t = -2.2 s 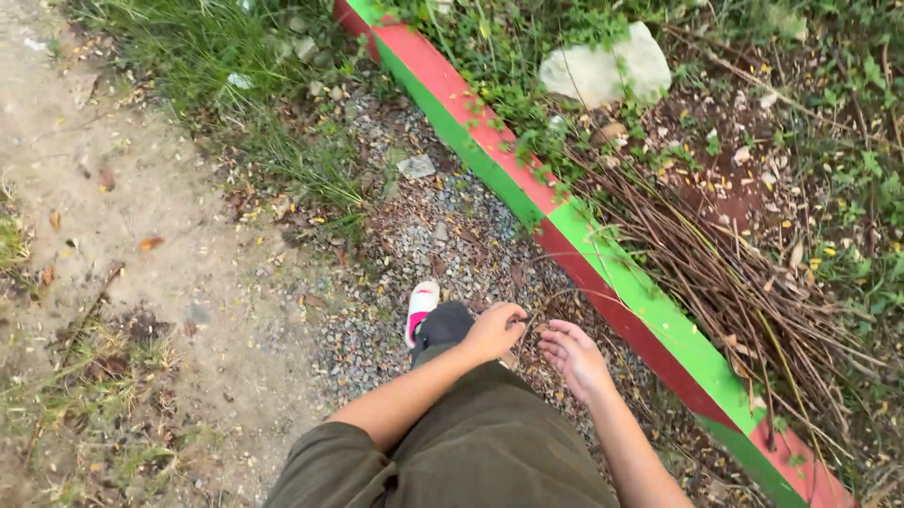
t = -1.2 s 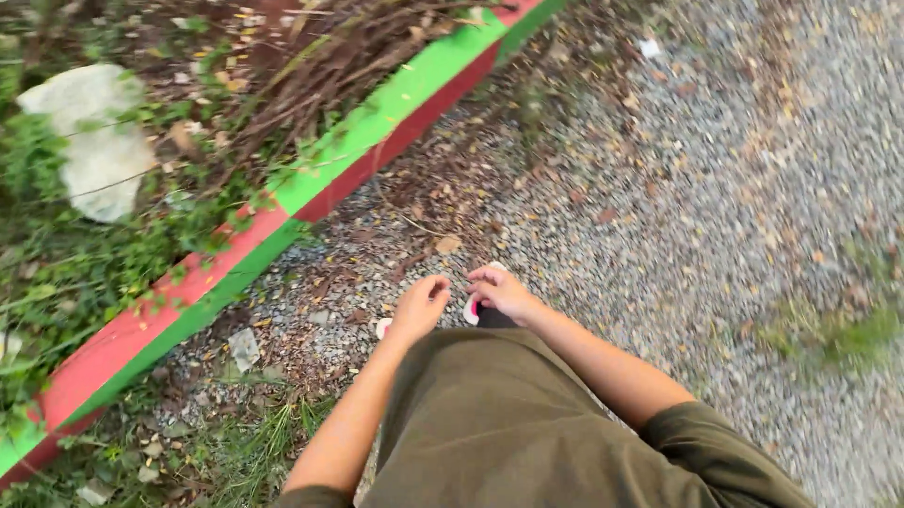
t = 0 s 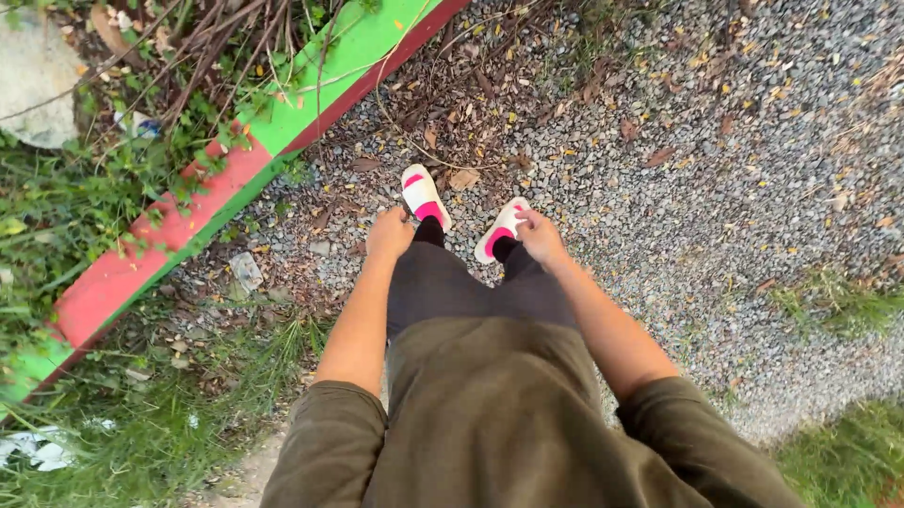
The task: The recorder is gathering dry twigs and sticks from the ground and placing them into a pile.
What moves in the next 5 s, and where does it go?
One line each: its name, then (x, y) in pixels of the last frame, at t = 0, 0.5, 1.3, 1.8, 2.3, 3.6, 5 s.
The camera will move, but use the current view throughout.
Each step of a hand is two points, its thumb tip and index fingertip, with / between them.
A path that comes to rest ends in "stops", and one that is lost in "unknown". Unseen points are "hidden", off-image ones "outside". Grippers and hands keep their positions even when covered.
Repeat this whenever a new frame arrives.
long thin brown stick: hidden (496, 39) (536, 51) (563, 67) outside hidden hidden
pale forked twig: (384, 59) (384, 59) (384, 59) (384, 59) (384, 59) (389, 93) outside
left hand: (410, 224)/(403, 215) (432, 144)/(429, 136) (458, 130)/(453, 130) (429, 212)/(425, 212) (283, 150)/(277, 137) (264, 68)/(241, 43) (244, 128)/(230, 119)
right hand: (517, 228)/(515, 218) (475, 175)/(473, 171) (502, 86)/(502, 87) (523, 110)/(520, 105) outside (385, 67)/(386, 67) outside

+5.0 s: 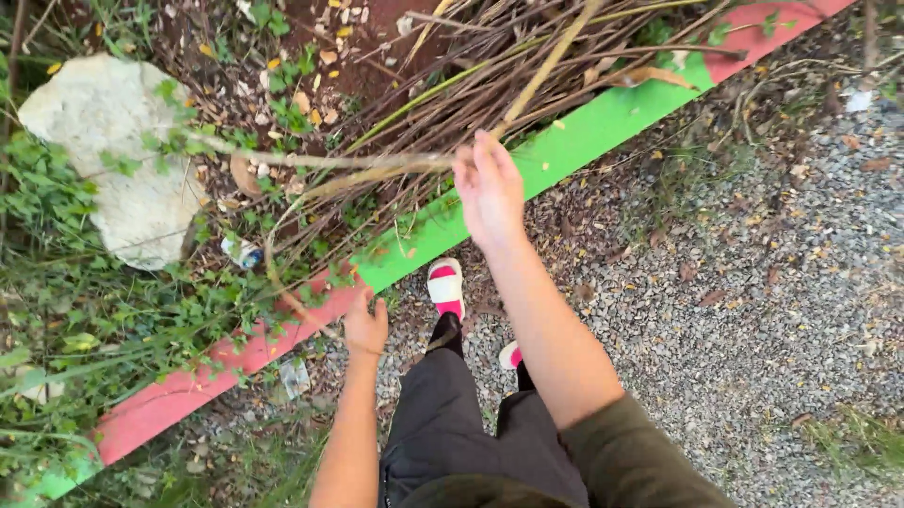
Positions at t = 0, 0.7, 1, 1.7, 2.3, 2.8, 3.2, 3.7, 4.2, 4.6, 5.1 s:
pale forked twig: (441, 161) (427, 90) stops
left hand: (381, 299)/(368, 289) (562, 345)/(561, 333) (758, 447)/(750, 430) outside outside outside outside outside (861, 12)/(825, 30) (874, 6)/(858, 23) outside
right hand: (482, 147)/(475, 135) (619, 351)/(607, 333) (863, 415)/(852, 391) outside outside outside outside outside outside outside outside

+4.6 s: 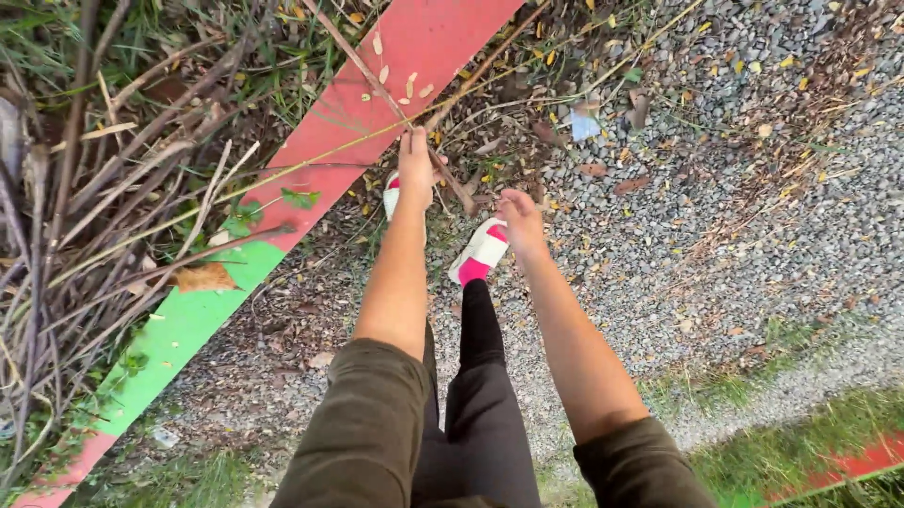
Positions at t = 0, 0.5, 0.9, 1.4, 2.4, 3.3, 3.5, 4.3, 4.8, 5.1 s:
brown stick with thick flared end: (373, 80) (387, 149) (431, 476) outside outside outside outside outside outside outside
curved reddish-brown stick: (503, 47) (611, 63) (794, 149) outside outside outside outside outside outside outside
left hand: (419, 132)/(427, 138) (499, 259)/(488, 233) (486, 412)/(488, 371) outside outside outside outside outside outside outside
right hand: (504, 203)/(501, 194) (518, 183)/(513, 174) (689, 350)/(678, 320) outside outside outside outside outside outside outside

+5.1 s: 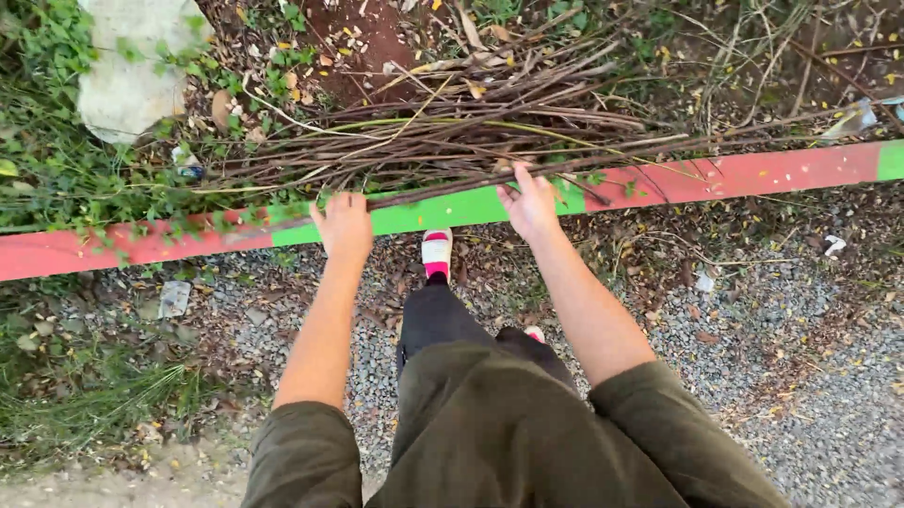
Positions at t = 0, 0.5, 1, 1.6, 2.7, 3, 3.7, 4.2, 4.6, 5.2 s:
brown stick with thick flared end: (523, 172) (435, 89) (451, 82) hidden hidden hidden hidden hidden hidden hidden
curved reddish-brown stick: (600, 159) (516, 71) hidden hidden hidden hidden hidden hidden hidden hidden
left hand: (366, 214)/(360, 200) (302, 126)/(290, 104) (432, 204)/(422, 176) (586, 303)/(589, 279) (865, 434)/(868, 420) outside outside outside outside outside
right hand: (521, 166)/(520, 166) (452, 82)/(449, 90) (477, 157)/(477, 157) (630, 309)/(622, 296) (876, 483)/(865, 467) outside outside outside outside outside

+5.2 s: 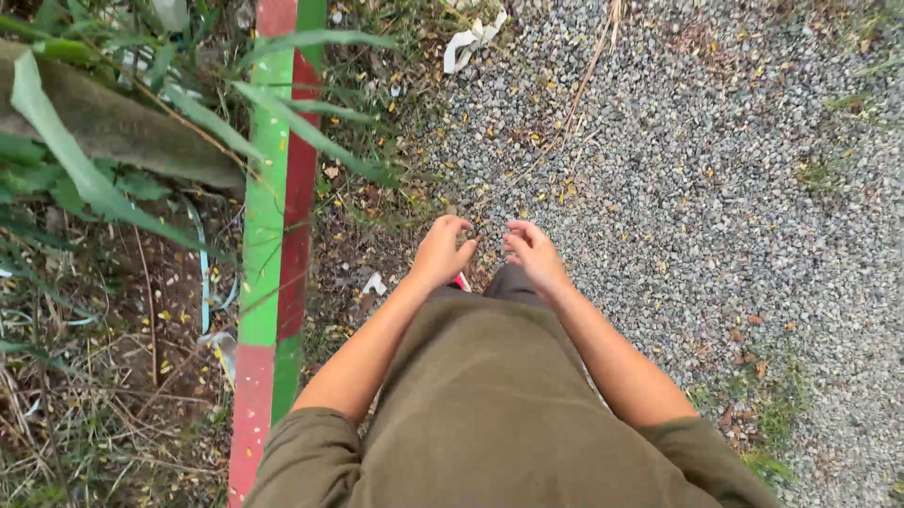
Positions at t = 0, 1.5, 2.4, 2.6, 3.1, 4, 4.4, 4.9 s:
left hand: (473, 244)/(466, 226) outside outside outside outside outside outside/(417, 5) outside
right hand: (511, 235)/(508, 226) outside outside outside outside outside outside outside

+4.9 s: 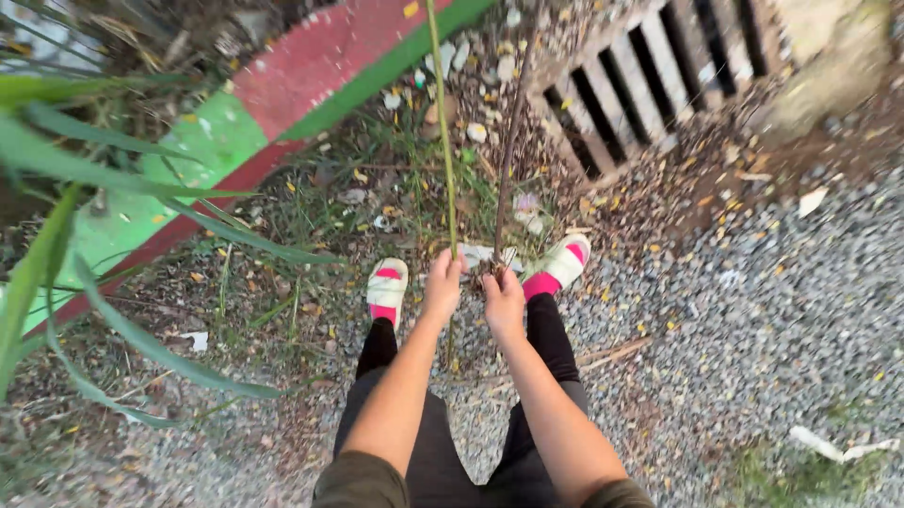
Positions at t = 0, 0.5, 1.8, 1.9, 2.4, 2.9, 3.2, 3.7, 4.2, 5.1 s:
short dark brown stick: (511, 141) outside outside outside (262, 327) outside outside outside outside outside
long yellow-green stick: (446, 148) outside outside outside (228, 314) outside outside outside outside outside
left hand: (459, 261)/(464, 258) (495, 308)/(500, 295) (387, 315)/(372, 245) (348, 348)/(351, 285) (387, 484)/(405, 460) outside outside outside outside outside
right hand: (487, 276)/(487, 273) (551, 250)/(547, 229) (426, 358)/(427, 329) (399, 376)/(403, 355) outside outside outside outside outside outside

